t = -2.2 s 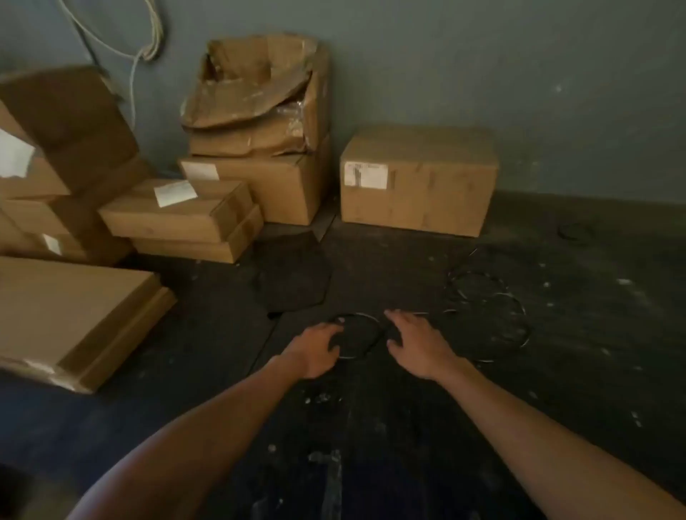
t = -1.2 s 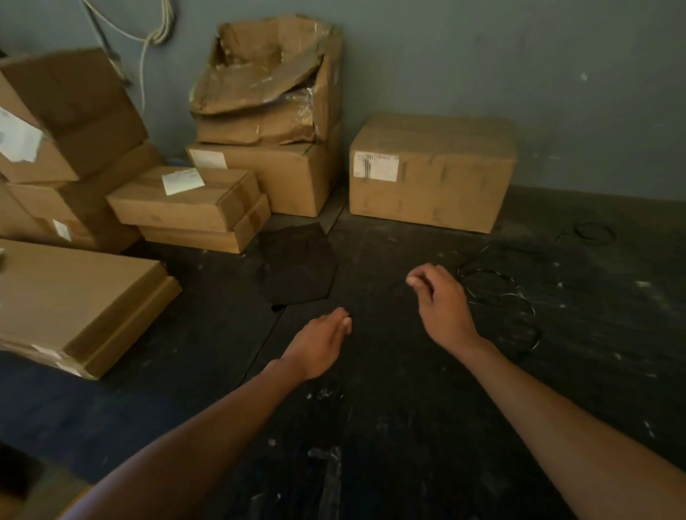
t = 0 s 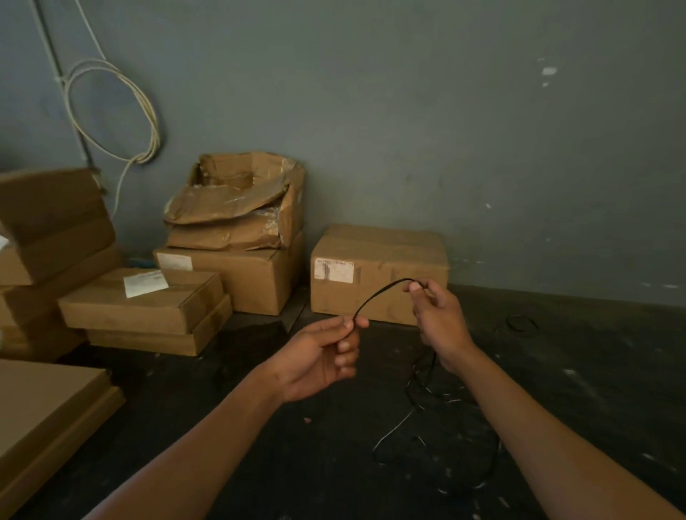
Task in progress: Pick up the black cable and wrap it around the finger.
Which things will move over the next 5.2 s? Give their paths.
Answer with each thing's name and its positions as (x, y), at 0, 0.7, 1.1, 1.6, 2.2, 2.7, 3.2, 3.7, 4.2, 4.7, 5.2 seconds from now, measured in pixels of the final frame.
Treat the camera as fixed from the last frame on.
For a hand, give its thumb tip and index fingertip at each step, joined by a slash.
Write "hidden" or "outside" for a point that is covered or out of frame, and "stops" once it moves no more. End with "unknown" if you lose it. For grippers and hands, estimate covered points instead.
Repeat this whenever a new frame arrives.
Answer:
black cable: (427, 375) (436, 389) (350, 342) (442, 391) (481, 410) (441, 386) (358, 275) (363, 299) (380, 293) (370, 245) (361, 270)
left hand: (353, 324)/(373, 324) (385, 279)/(415, 280) (360, 234)/(383, 228) (386, 294)/(413, 291) (393, 287)/(424, 279) (412, 252)/(455, 242) (374, 203)/(401, 192) (373, 270)/(398, 269) (395, 272)/(434, 264) (380, 207)/(418, 190) (371, 238)/(399, 229)
right hand: (413, 282)/(401, 286) (395, 312)/(381, 311) (347, 384)/(331, 372) (401, 274)/(400, 275) (407, 251)/(401, 248) (417, 292)/(404, 295) (348, 357)/(337, 350) (405, 271)/(408, 264) (422, 243)/(414, 250) (361, 340)/(348, 345) (349, 348)/(347, 356)

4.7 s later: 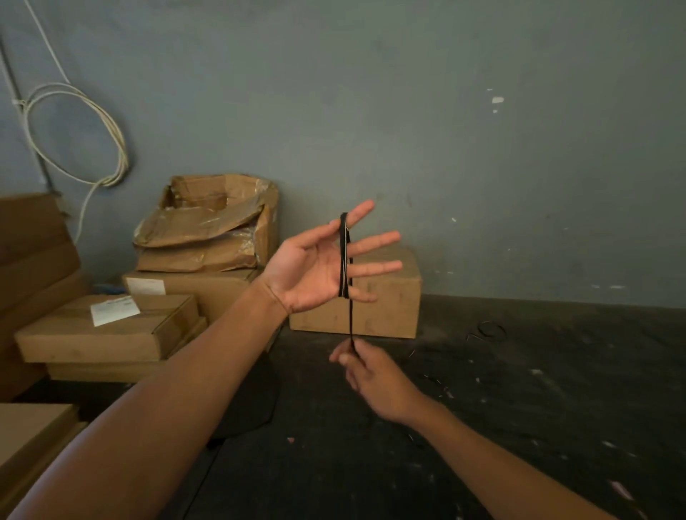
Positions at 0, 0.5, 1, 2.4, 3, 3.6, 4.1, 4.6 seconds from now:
black cable: (345, 263) (338, 287) (369, 321) (338, 272) (363, 310) (367, 277) (338, 275) (345, 316)
left hand: (353, 228)/(386, 212) (346, 256)/(371, 247) (376, 299)/(409, 294) (340, 240)/(363, 228) (373, 287)/(402, 280) (376, 246)/(419, 231) (344, 244)/(373, 233) (344, 273)/(380, 283)
right hand: (341, 353)/(329, 359) (330, 361)/(328, 368) (390, 255)/(393, 251) (299, 391)/(292, 390) (382, 253)/(392, 245) (368, 316)/(357, 334) (316, 394)/(306, 396) (372, 283)/(378, 280)

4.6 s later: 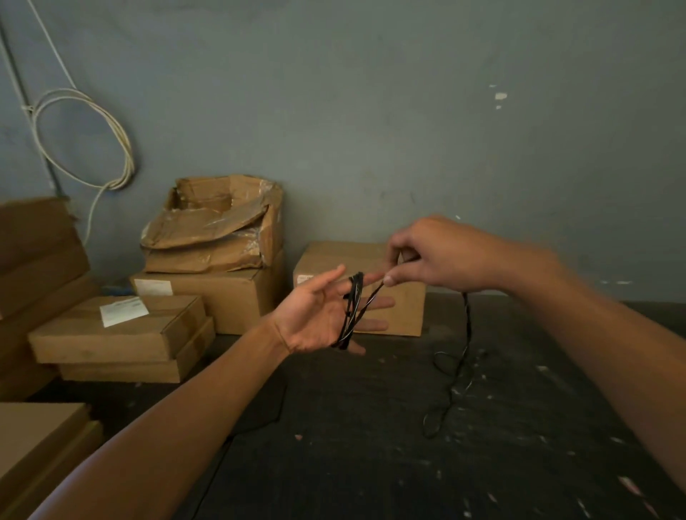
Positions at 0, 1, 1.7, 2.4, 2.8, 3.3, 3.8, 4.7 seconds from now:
black cable: (352, 312) (340, 263) (338, 296) (358, 321) (358, 283) (342, 267) (343, 287) (364, 290)
left hand: (350, 270)/(385, 280) (340, 221)/(383, 222) (338, 256)/(374, 266) (373, 296)/(415, 298) (367, 249)/(411, 242) (337, 235)/(364, 226) (341, 257)/(364, 251) (374, 258)/(417, 253)
right hand: (378, 280)/(384, 276) (330, 387)/(314, 389) (354, 308)/(355, 316) (389, 269)/(377, 276) (363, 329)/(343, 315) (338, 348)/(330, 339) (357, 298)/(368, 314) (387, 274)/(374, 282)

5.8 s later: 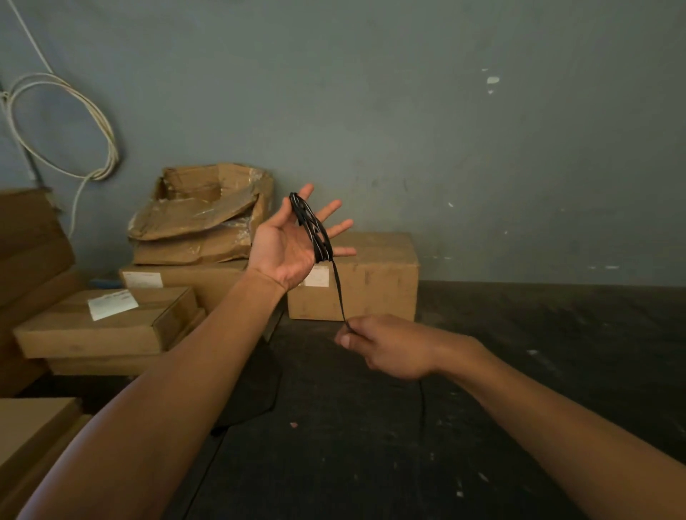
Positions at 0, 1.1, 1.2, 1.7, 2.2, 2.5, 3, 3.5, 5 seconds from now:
black cable: (313, 228) (348, 296) (350, 302) (341, 294) (321, 231) (303, 247) (327, 314) (337, 322) (342, 318)
left hand: (300, 200)/(324, 189) (353, 266)/(381, 266) (357, 274)/(386, 273) (352, 262)/(393, 259) (318, 199)/(353, 187) (297, 216)/(325, 207) (331, 284)/(360, 278) (346, 290)/(387, 289) (351, 290)/(376, 301)
right hand: (336, 336)/(333, 343) (369, 253)/(376, 248) (371, 246)/(376, 240) (383, 249)/(382, 263) (326, 383)/(308, 384) (309, 389)/(288, 390) (356, 268)/(361, 268) (380, 262)/(377, 265) (359, 300)/(355, 297)

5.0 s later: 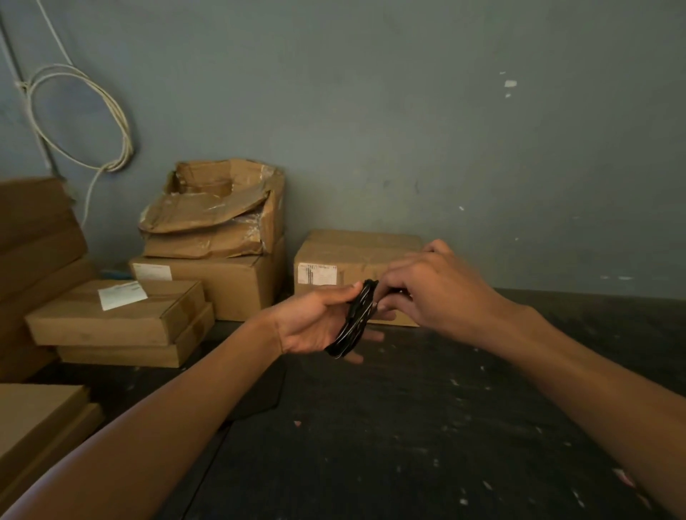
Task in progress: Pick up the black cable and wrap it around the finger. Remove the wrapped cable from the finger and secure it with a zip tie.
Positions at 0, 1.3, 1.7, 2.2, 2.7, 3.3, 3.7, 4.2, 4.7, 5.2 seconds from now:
black cable: (355, 318) (372, 384) (386, 439) outside outside outside outside (395, 519) (386, 480) (388, 501)
black zip tie: hidden hidden outside outside outside outside (407, 465) (401, 456) (412, 461) (411, 439)
left hand: (364, 291)/(389, 303) (365, 340)/(382, 360) (381, 397)/(392, 418) (393, 500)/(399, 507) outside (390, 517)/(401, 517) (401, 487)/(414, 485) (400, 470)/(409, 477) (401, 475)/(410, 483) (406, 455)/(410, 462)
right hand: (372, 302)/(369, 298) (388, 356)/(374, 336) (398, 407)/(385, 390) (407, 509)/(394, 487) outside outside/(457, 513) (403, 466)/(410, 444) (403, 453)/(403, 446) (416, 468)/(407, 472) (422, 452)/(403, 436)

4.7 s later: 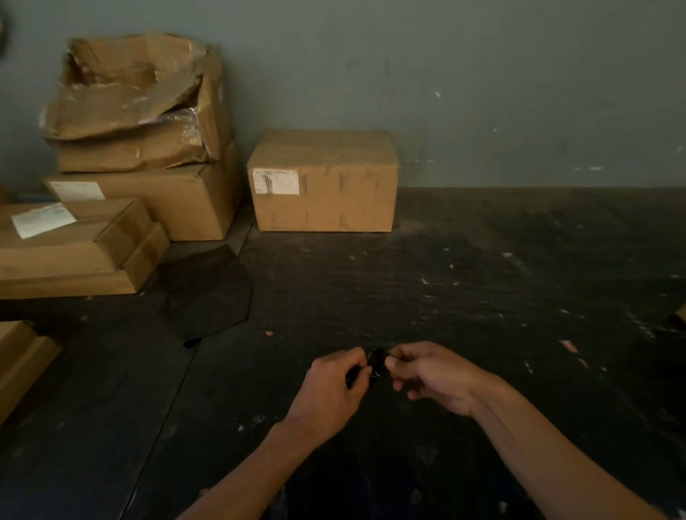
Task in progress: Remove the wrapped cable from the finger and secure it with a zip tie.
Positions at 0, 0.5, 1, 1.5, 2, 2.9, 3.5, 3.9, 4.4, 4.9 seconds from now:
black cable: (354, 376) (356, 395) (347, 405) (350, 394) (347, 362) (350, 347) (348, 359) (347, 367) (343, 380) (351, 403)
black zip tie: (377, 359) (376, 339) (381, 359) (383, 348) (375, 352) (357, 380) (339, 328) (337, 333) (341, 336) (357, 363)
left hand: (370, 370)/(377, 377) (373, 353)/(377, 358) (374, 364)/(376, 371) (368, 357)/(373, 364) (361, 349)/(368, 351) (338, 324)/(346, 322) (342, 342)/(351, 338) (340, 345)/(347, 338) (347, 348)/(339, 337) (356, 371)/(361, 366)
right hand: (384, 362)/(375, 367) (389, 348)/(370, 336) (392, 358)/(385, 363) (400, 314)/(390, 326) (380, 353)/(373, 333) (345, 372)/(345, 377) (346, 355)/(336, 350) (347, 364)/(340, 351) (362, 367)/(354, 345) (366, 363)/(361, 361)

